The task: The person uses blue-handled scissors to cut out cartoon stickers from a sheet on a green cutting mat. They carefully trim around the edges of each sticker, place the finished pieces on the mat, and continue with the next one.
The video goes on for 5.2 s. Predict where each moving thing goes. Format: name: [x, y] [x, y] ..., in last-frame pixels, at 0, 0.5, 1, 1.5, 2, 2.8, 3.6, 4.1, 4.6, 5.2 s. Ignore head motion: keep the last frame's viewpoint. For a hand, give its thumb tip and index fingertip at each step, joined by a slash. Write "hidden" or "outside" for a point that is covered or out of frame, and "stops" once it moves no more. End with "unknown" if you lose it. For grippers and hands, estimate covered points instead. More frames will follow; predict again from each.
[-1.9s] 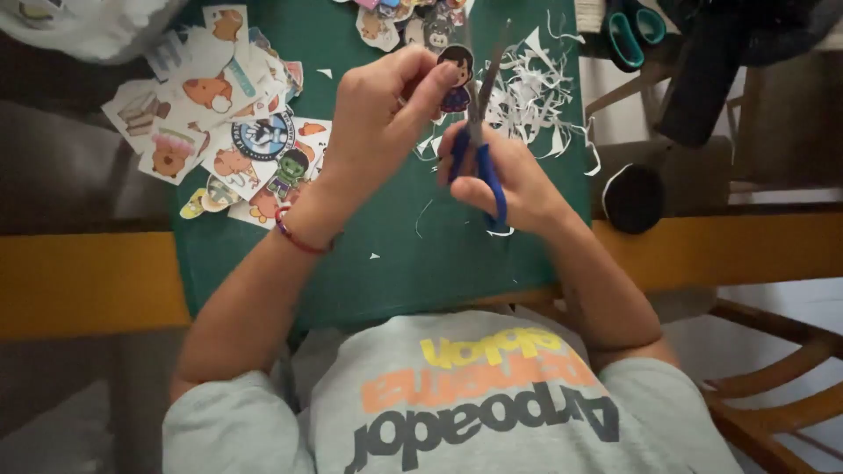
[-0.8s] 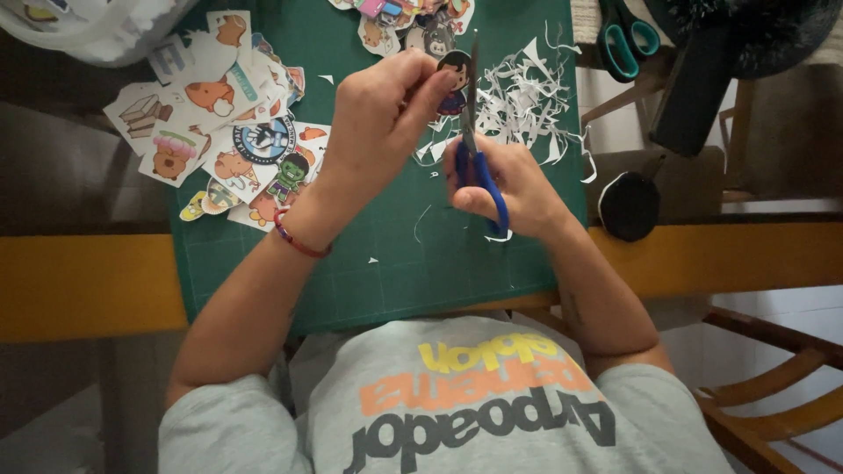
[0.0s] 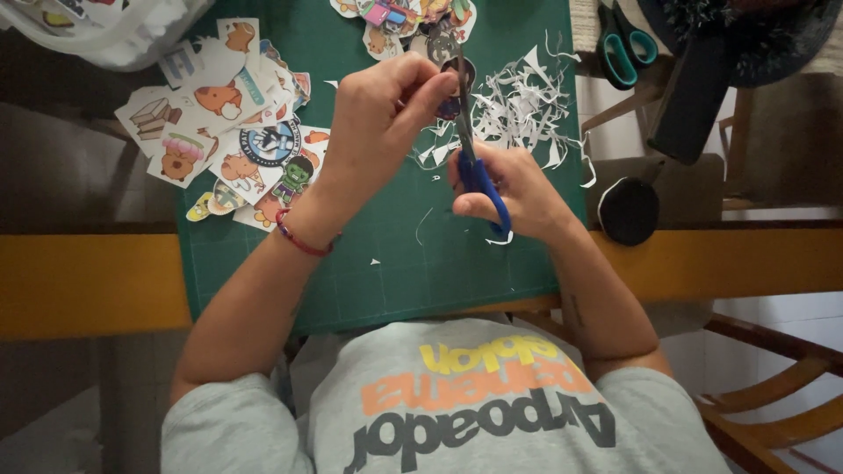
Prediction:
blue-handled scissors: [468, 146] [467, 147] [466, 147] [473, 147] [491, 141] [492, 141] [494, 140] [490, 141] [482, 142] [477, 141]
cartoon sticker of a dark-haired character in purple: [453, 88] [454, 92] [455, 96] [463, 100] [485, 104] [486, 106] [489, 107] [476, 101] [464, 96] [454, 96]
left hand: [453, 81]/[444, 100] [452, 82]/[443, 105] [452, 86]/[442, 108] [460, 91]/[443, 114] [479, 110]/[461, 144] [477, 112]/[451, 146] [489, 112]/[457, 146] [472, 102]/[459, 127] [454, 88]/[459, 103] [454, 83]/[451, 103]

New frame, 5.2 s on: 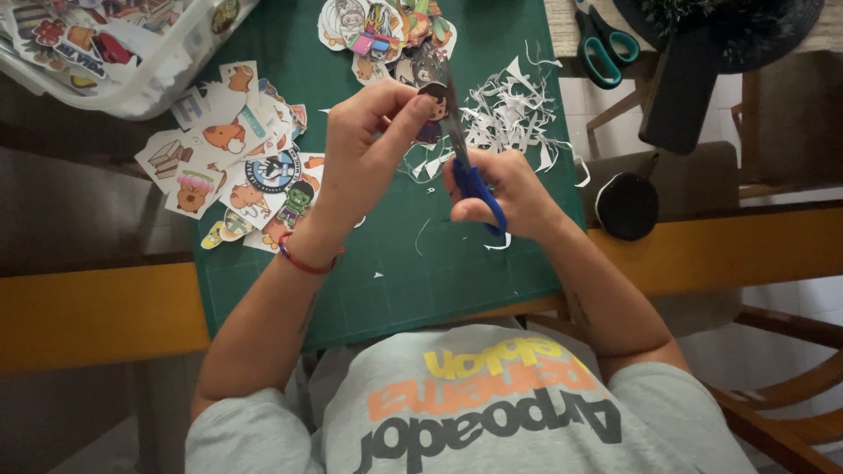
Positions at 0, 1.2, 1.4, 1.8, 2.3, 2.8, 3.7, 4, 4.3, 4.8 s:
cartoon sticker of a dark-haired character in purple: [431, 113] [454, 125] [450, 123] [442, 118] [436, 118] [436, 121] [431, 114] [429, 114] [426, 105] [425, 113]
left hand: [429, 102]/[430, 120] [445, 117]/[452, 128] [440, 112]/[448, 123] [438, 111]/[437, 120] [431, 107]/[431, 121] [436, 112]/[431, 126] [430, 103]/[426, 117] [428, 104]/[427, 115] [435, 106]/[439, 118] [435, 109]/[426, 125]

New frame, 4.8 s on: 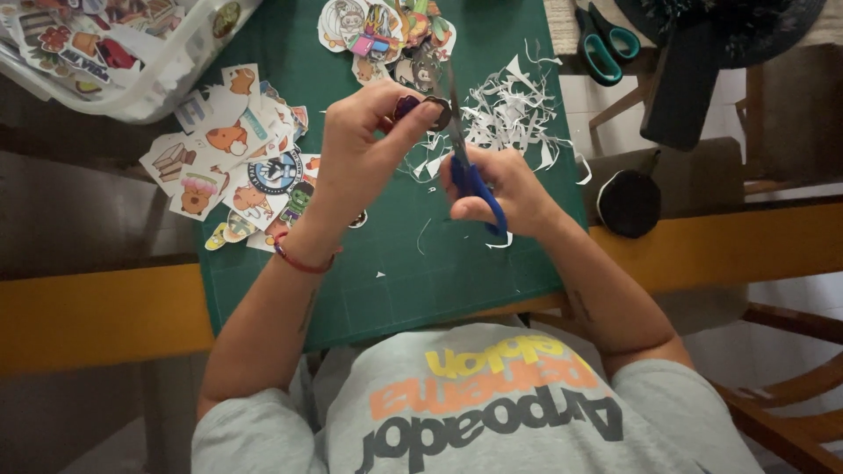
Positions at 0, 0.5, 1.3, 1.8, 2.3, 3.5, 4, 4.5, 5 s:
cartoon sticker of a dark-haired character in purple: [424, 112] [422, 105] [429, 113] [419, 102] [416, 99] [439, 111] [438, 103] stops
left hand: [434, 108]/[425, 124] [433, 105]/[415, 128] [441, 112]/[429, 127] [427, 102]/[421, 114] [423, 99]/[417, 112] [447, 122]/[444, 123] [437, 111]/[437, 112] [430, 103]/[432, 110] [425, 99]/[427, 108]

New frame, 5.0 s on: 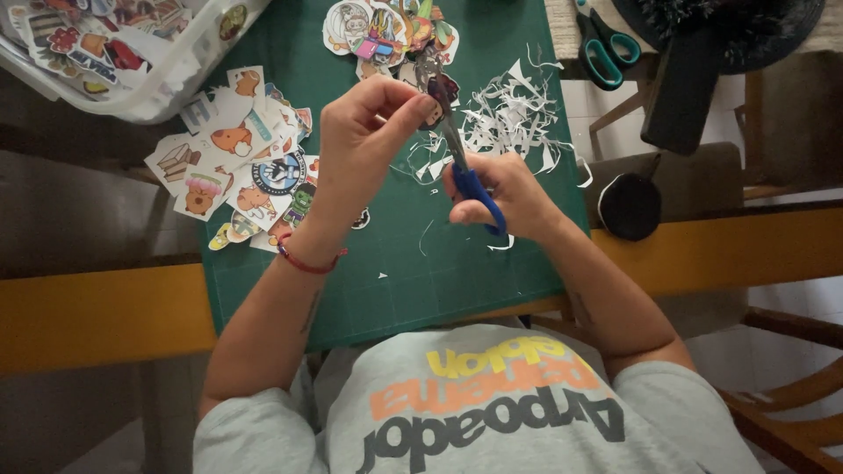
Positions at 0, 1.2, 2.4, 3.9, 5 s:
cartoon sticker of a dark-haired character in purple: [437, 101] [447, 122] [461, 125] [444, 131] [456, 135]
left hand: [429, 102]/[431, 111] [442, 117]/[442, 121] [453, 126]/[455, 129] [439, 119]/[438, 133] [449, 124]/[453, 135]

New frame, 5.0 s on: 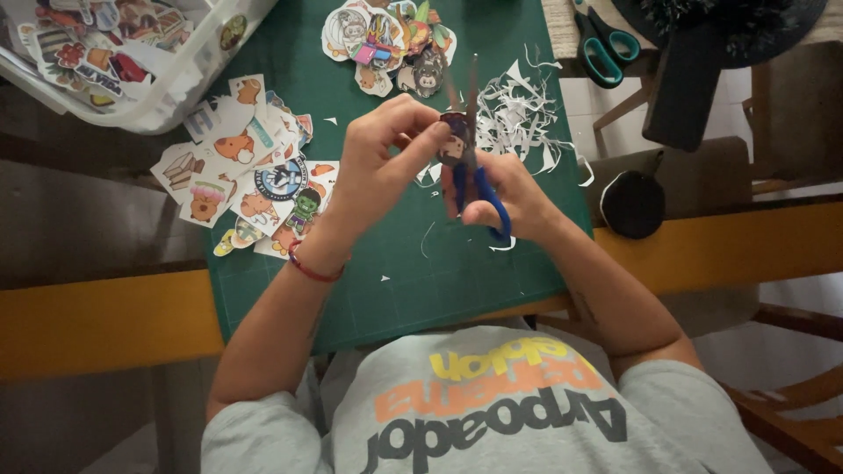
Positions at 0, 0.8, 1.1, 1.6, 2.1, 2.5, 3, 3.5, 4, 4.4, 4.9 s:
cartoon sticker of a dark-haired character in purple: [452, 137] [455, 136] [439, 130] [430, 123] [438, 126] [440, 127] [433, 124] [430, 118] [425, 116] [439, 127] [440, 125]
left hand: [445, 126]/[449, 137] [448, 129]/[449, 139] [438, 118]/[445, 125] [427, 108]/[427, 124] [438, 119]/[437, 128] [438, 120]/[438, 130] [433, 116]/[431, 122] [437, 121]/[437, 127] [432, 118]/[432, 123] [450, 127]/[446, 132] [447, 126]/[446, 134]

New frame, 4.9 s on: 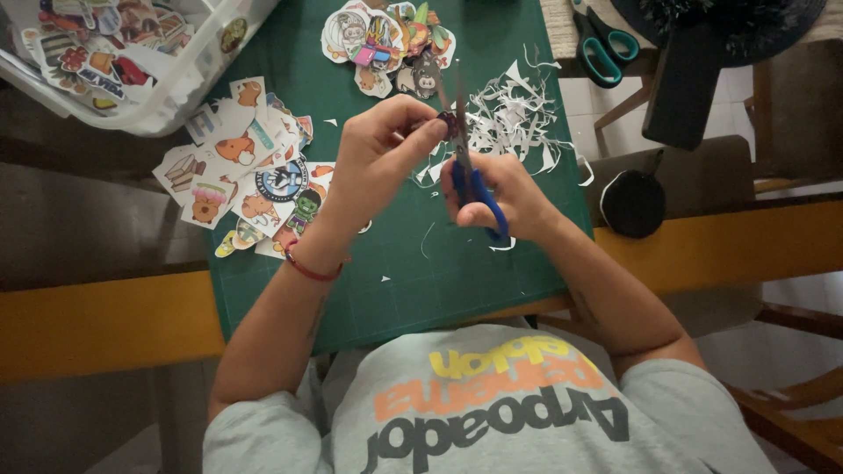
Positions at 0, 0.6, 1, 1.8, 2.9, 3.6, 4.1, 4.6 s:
blue-handled scissors: [464, 158] [462, 158] [465, 158] [455, 163] [462, 161] [466, 157] [466, 155] [479, 150]
cartoon sticker of a dark-haired character in purple: [439, 125] [432, 124] [439, 128] [421, 111] [433, 124] [436, 127] [434, 110] [413, 96]
left hand: [445, 126]/[445, 134] [440, 122]/[437, 125] [446, 128]/[442, 129] [428, 113]/[423, 125] [443, 127]/[434, 138] [452, 138]/[440, 142] [438, 124]/[432, 124] [416, 107]/[424, 106]
right hand: [452, 226]/[441, 193] [450, 227]/[446, 197] [453, 228]/[444, 195] [449, 225]/[448, 203] [454, 230]/[438, 194] [456, 227]/[443, 193] [455, 222]/[447, 190] [476, 209]/[456, 185]

